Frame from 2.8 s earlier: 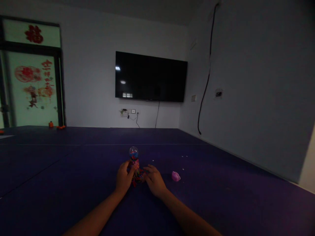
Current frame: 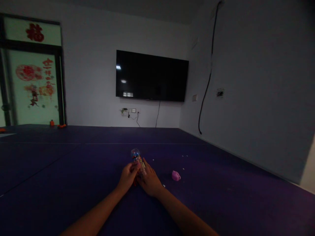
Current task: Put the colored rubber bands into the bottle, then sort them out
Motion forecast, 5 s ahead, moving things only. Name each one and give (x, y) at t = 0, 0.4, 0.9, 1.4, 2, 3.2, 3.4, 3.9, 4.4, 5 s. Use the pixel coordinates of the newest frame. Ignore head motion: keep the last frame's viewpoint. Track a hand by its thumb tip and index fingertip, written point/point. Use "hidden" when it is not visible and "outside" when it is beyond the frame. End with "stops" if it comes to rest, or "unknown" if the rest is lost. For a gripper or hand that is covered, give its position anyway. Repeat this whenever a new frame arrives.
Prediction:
clear plastic bottle: (139, 163) (134, 160) (132, 159) (129, 156) (129, 155) (133, 157) (130, 157) (136, 161) (137, 161) (129, 159)
left hand: (140, 164)/(140, 165) (137, 162)/(136, 164) (135, 162)/(134, 163) (132, 161)/(130, 159) (131, 161)/(130, 159) (133, 161)/(133, 159) (131, 160)/(132, 162) (137, 163)/(137, 165) (139, 164)/(138, 166) (133, 161)/(131, 160)
right hand: (138, 179)/(137, 162) (138, 180)/(136, 166) (138, 180)/(136, 170) (143, 170)/(140, 175) (151, 165)/(148, 176) (139, 177)/(135, 170) (136, 181)/(135, 166) (137, 182)/(137, 163) (138, 182)/(137, 164) (137, 181)/(136, 170)

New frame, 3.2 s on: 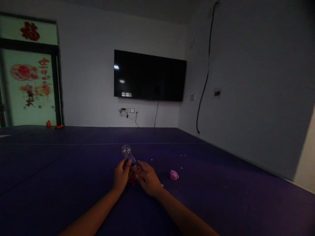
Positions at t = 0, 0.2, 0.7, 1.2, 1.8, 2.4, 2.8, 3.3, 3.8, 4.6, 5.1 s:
clear plastic bottle: (130, 157) (128, 157) (134, 161) (135, 161) (127, 159) (129, 157) (128, 155) (121, 157) (113, 160) stops
left hand: (131, 161)/(131, 160) (129, 160)/(130, 162) (135, 163)/(135, 165) (136, 164)/(136, 166) (131, 161)/(129, 160) (133, 162)/(129, 157) (131, 161)/(128, 157) (124, 159)/(121, 157) (116, 161)/(117, 162) (115, 161)/(118, 163) unknown
right hand: (137, 177)/(133, 170) (134, 181)/(133, 166) (135, 182)/(135, 163) (136, 182)/(135, 164) (135, 181)/(134, 170) (137, 177)/(135, 171) (145, 174)/(139, 170) (144, 175)/(140, 177) (144, 175)/(139, 179) (155, 168)/(150, 166) (151, 167)/(147, 166)

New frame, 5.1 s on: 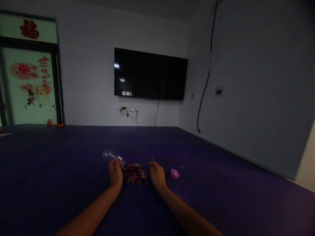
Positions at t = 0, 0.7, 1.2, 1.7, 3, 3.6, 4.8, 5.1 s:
clear plastic bottle: (114, 157) (115, 156) (119, 154) (139, 159) (165, 160) stops
right hand: (152, 165)/(147, 164) (146, 167)/(143, 163) (142, 170)/(141, 159) (142, 165)/(142, 159) (162, 152)/(167, 144) (136, 177)/(131, 172) (138, 173)/(135, 170) (137, 175)/(134, 172)

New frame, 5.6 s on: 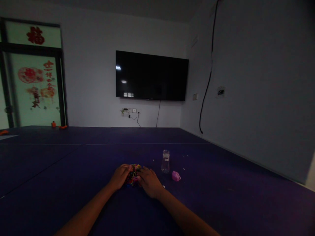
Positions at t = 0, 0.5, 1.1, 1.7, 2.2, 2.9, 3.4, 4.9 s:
left hand: (131, 165)/(134, 172) (121, 159)/(126, 171) (120, 158)/(126, 167) (118, 159)/(124, 166) (117, 159)/(124, 165) (118, 158)/(125, 166) (117, 158)/(124, 165) (127, 161)/(132, 168)
right hand: (138, 178)/(135, 175) (143, 169)/(139, 171) (144, 167)/(140, 174) (148, 166)/(145, 169) (146, 166)/(143, 172) (144, 168)/(141, 180) (136, 181)/(133, 183) (142, 170)/(137, 171)

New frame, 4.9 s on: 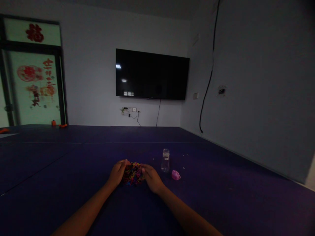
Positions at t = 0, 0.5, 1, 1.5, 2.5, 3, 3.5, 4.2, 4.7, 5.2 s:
left hand: (127, 160)/(132, 166) (131, 163)/(130, 174) (126, 159)/(130, 166) (130, 161)/(132, 170) (122, 157)/(127, 164) (117, 156)/(124, 161) (126, 160)/(130, 162) (135, 171)/(137, 164) (136, 172)/(138, 164) (137, 173)/(138, 165)
right hand: (142, 169)/(136, 169) (138, 174)/(134, 179) (140, 170)/(136, 172) (143, 167)/(139, 176) (144, 172)/(138, 172) (149, 177)/(139, 168) (148, 178)/(138, 167) (136, 181)/(134, 169) (136, 182)/(134, 170) (136, 183)/(132, 172)

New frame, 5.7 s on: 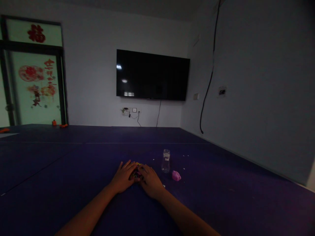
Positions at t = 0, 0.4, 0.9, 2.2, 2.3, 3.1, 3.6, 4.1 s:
left hand: (140, 180)/(139, 166) (141, 190)/(141, 167) (139, 177)/(138, 166) (129, 170)/(131, 173) (128, 170)/(130, 172) (128, 165)/(130, 169) (126, 162)/(127, 165) (124, 161)/(125, 164)
right hand: (139, 181)/(136, 168) (145, 175)/(141, 167) (140, 176)/(136, 171) (138, 181)/(134, 173) (138, 180)/(134, 174) (140, 176)/(137, 172) (140, 175)/(137, 172) (145, 171)/(141, 166)

